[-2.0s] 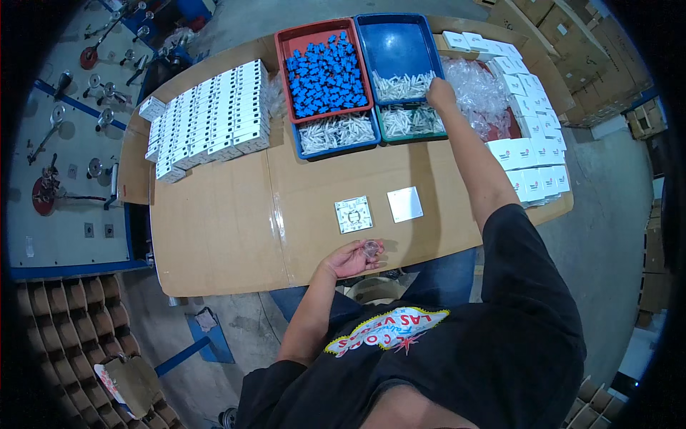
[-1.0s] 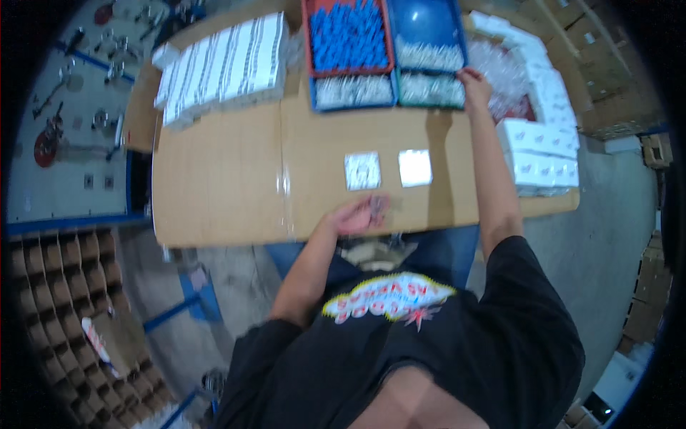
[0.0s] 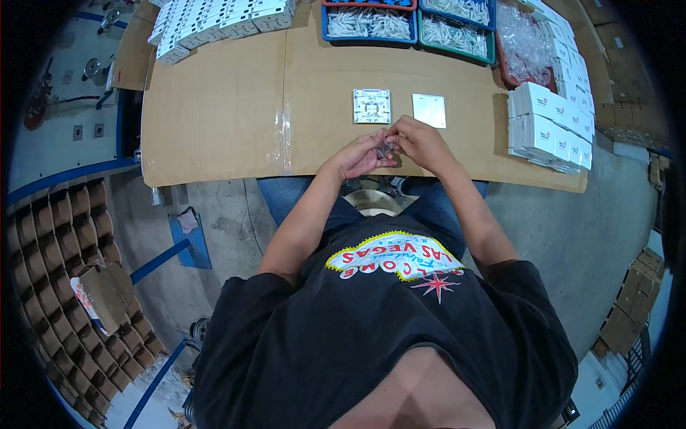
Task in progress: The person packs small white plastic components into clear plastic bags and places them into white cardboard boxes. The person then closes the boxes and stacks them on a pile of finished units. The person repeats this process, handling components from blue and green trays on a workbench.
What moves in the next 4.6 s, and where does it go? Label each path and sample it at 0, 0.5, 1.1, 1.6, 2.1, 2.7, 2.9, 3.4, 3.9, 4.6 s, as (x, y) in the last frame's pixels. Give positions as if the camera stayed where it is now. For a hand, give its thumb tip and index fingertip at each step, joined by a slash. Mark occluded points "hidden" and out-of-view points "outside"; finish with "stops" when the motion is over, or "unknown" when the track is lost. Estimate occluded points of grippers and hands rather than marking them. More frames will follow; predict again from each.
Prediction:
small white plastic peg: hidden hidden hidden hidden hidden hidden hidden (470, 40) (426, 109) (392, 141)
right hand: (397, 138)/(395, 134) (387, 137)/(385, 132) (386, 134)/(383, 128) (386, 133)/(380, 130) (455, 65)/(456, 60) (453, 45)/(453, 39) (454, 45)/(453, 41) (465, 37)/(467, 32) (420, 109)/(417, 106) (399, 138)/(393, 132)

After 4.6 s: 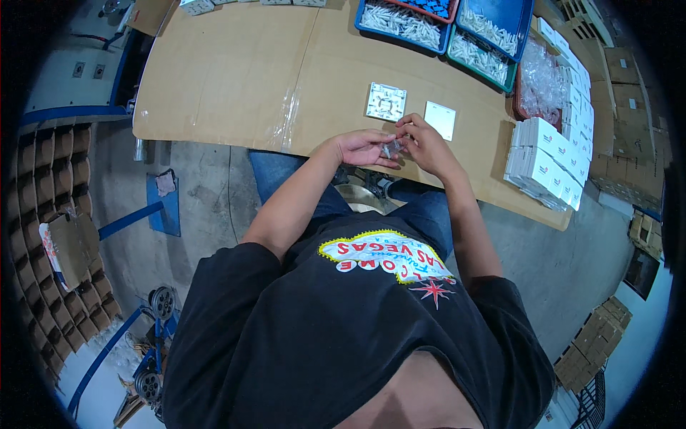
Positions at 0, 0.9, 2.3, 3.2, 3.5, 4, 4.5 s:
small white plastic peg: hidden hidden hidden (429, 50) (415, 124) (407, 129) hidden
right hand: (405, 140)/(400, 133) (403, 133)/(396, 135) (421, 35)/(413, 26) (429, 51)/(429, 47) (424, 120)/(421, 116) (406, 136)/(405, 127) (405, 135)/(402, 131)

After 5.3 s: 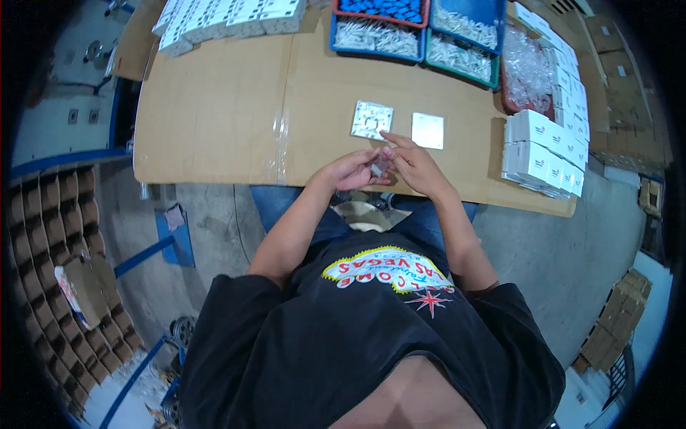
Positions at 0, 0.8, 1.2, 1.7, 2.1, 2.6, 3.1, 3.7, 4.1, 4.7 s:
small clear plastic bag: (382, 163) (380, 168) (382, 165) (393, 139) (404, 141) (402, 145) (406, 138) stops
slim white plastic peg: hidden hidden (483, 44) (436, 129) (419, 133) hidden hidden hidden hidden hidden
left hand: (373, 150)/(390, 158) (376, 151)/(394, 160) (377, 151)/(397, 158) (386, 119)/(407, 127) (396, 121)/(415, 126) (397, 119)/(415, 125) (399, 132)/(407, 122) (393, 123)/(403, 118) (395, 124)/(406, 121) (397, 127)/(399, 116)
right hand: (388, 150)/(383, 146) (470, 35)/(472, 33) (481, 46)/(482, 44) (450, 138)/(450, 133) (437, 137)/(436, 130) (419, 149)/(422, 139) (422, 143)/(427, 131) (425, 135)/(423, 129) (426, 132)/(426, 128) (420, 134)/(420, 130)

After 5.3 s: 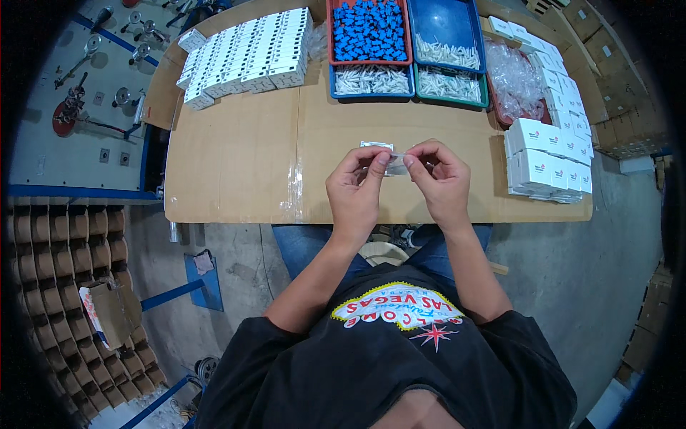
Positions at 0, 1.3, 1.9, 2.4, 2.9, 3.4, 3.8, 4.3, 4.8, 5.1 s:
small clear plastic bag: (396, 165) (395, 172) (394, 216) (378, 197) (377, 162) (380, 159) (381, 159) (382, 168) (383, 178) (384, 176)
white square device base: (376, 152) (376, 152) (376, 152) (376, 152) (375, 158) (379, 154) (380, 154) (380, 165) (382, 176) (380, 175)
left hand: (385, 156)/(386, 152) (391, 161)/(389, 153) (390, 213)/(390, 202) (378, 196)/(381, 191) (372, 164)/(371, 155) (372, 159)/(373, 152) (372, 158)/(371, 154) (374, 170)/(372, 166) (376, 182)/(372, 176) (381, 195)/(369, 156)
right hand: (407, 160)/(407, 156) (399, 162)/(398, 156) (398, 214)/(395, 211) (390, 202)/(389, 198) (385, 162)/(384, 158) (389, 159)/(388, 155) (391, 161)/(391, 157) (395, 172)/(394, 169) (396, 185)/(395, 182) (396, 183)/(394, 177)

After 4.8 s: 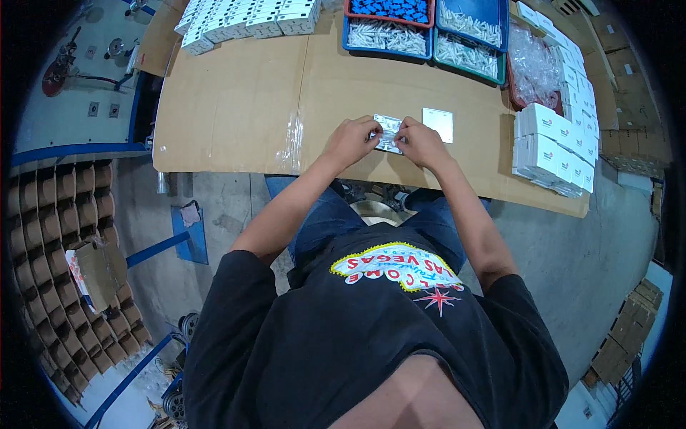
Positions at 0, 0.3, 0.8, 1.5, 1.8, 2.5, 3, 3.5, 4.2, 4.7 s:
small blue plastic connector: hidden hidden hidden hidden hidden (413, 10) (394, 96) (395, 112) (381, 120) (380, 121)
left hand: (380, 140)/(377, 133) (384, 154)/(377, 112) (386, 155)/(378, 111) (391, 156)/(371, 116) (392, 154)/(373, 118) (391, 155)/(373, 120) (393, 152)/(372, 114) stops
right hand: (400, 145)/(400, 142) (401, 143)/(399, 137) (399, 145)/(394, 137) (424, 18)/(423, 12) outside outside (404, 96)/(397, 93) (398, 118)/(397, 108) (385, 127)/(383, 116) (385, 128)/(383, 118)

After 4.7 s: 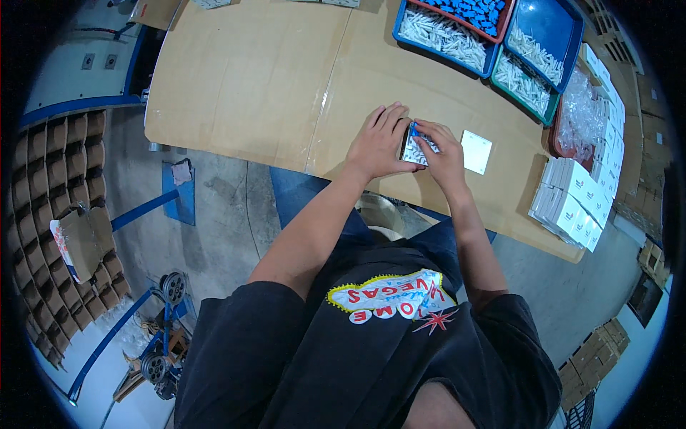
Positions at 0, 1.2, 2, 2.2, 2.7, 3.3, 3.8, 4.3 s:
small clear plastic bag: (415, 149) (415, 149) (431, 164) (431, 187) (422, 175) hidden hidden hidden
white square device base: (417, 146) (417, 146) (432, 164) (433, 187) (424, 175) (426, 178) (430, 183) (431, 186)
white square cover plate: (475, 152) (476, 152) (502, 172) (508, 178) (501, 183) (449, 200) (444, 192) (444, 193)
small blue plastic connector: (414, 130) (414, 127) (432, 139) (454, 179) (445, 168) hidden hidden hidden
left hand: (419, 166)/(409, 119) (420, 166)/(409, 119) (426, 181)/(426, 137) (413, 173)/(450, 160) (406, 147)/(447, 154) (420, 153)/(447, 165) (421, 154)/(448, 164) (426, 160)/(448, 166)
right hand: (418, 139)/(419, 128) (451, 146)/(460, 133) (514, 170)/(519, 162) (527, 178)/(514, 155) (532, 178)/(505, 143) (421, 207)/(447, 165) (418, 208)/(440, 165) (418, 213)/(435, 171)

